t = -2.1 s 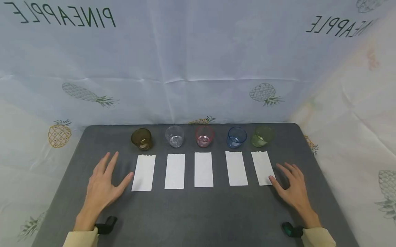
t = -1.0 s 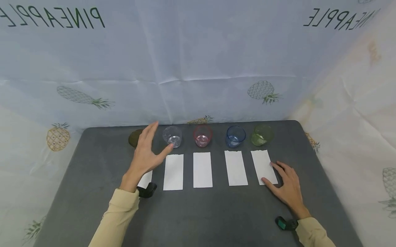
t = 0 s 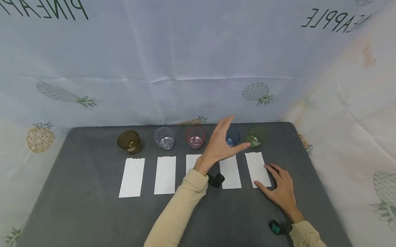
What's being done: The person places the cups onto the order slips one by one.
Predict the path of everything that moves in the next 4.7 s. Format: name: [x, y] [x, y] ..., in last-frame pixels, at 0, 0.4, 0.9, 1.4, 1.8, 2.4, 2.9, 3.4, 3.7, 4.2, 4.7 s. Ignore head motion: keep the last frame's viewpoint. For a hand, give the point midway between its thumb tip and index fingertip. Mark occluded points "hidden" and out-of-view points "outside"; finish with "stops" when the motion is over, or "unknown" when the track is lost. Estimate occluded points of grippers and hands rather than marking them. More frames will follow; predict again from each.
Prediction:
green glass cup: [257, 137] [257, 137] [257, 137] [257, 137] [259, 136] [260, 136] [263, 136] [263, 136] [264, 136] [262, 141] [263, 147]
left hand: [243, 130] [262, 133] [265, 134] [258, 131] [258, 133] [258, 135] [263, 135] [263, 135] [264, 136] [264, 141] [265, 148]

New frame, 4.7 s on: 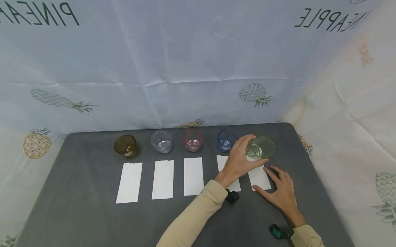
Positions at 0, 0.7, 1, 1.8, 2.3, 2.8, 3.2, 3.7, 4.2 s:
green glass cup: [260, 148] [266, 158] [265, 161] [263, 165] stops
left hand: [263, 149] [268, 158] [269, 162] [267, 167] stops

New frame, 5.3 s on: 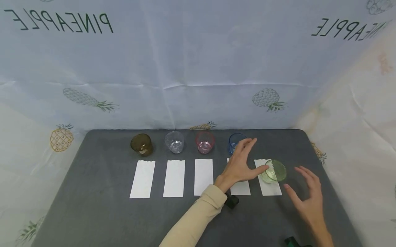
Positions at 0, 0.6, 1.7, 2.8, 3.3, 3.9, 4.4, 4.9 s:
left hand: [263, 153] [248, 141] [242, 143] [242, 142] [241, 142] [241, 142] [243, 141] [244, 141]
right hand: [293, 179] [262, 177] [241, 180] stops

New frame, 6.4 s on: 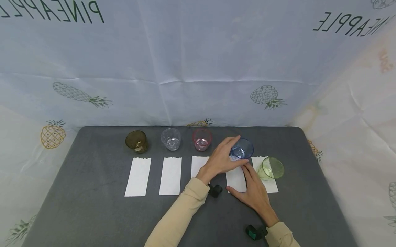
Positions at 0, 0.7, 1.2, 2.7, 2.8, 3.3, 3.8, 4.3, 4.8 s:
blue glass cup: [242, 150] [241, 162] [238, 166] stops
left hand: [245, 149] [244, 161] [241, 166] [244, 168] [244, 168] [244, 167] [244, 167] [239, 167] [225, 167]
right hand: [236, 178] [236, 177] [236, 177] [236, 180] [236, 180] [235, 179] [239, 185] [241, 191] [238, 199]

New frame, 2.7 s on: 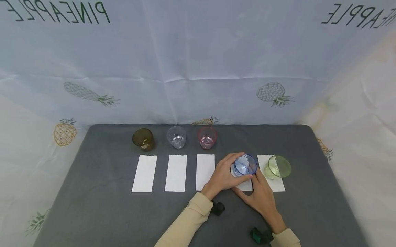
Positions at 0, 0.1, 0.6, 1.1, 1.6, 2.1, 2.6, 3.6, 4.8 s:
left hand: [249, 166] [249, 166] [249, 166] [249, 166] [244, 165] [230, 165] [212, 153] [204, 138] [205, 136]
right hand: [241, 178] [241, 179] [241, 178] [244, 184] [246, 189] [243, 197] [224, 195] [208, 177] [207, 175]

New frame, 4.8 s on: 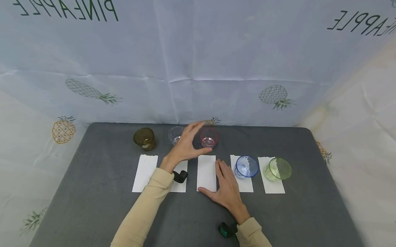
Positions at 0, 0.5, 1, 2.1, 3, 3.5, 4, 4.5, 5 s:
pink glass cup: [209, 137] [209, 137] [209, 137] [210, 138] [209, 138] [208, 141] [207, 144] [208, 146] [208, 153]
left hand: [208, 136] [209, 138] [211, 141] [210, 136] [210, 138] [209, 141] [208, 144] [209, 147] [209, 154]

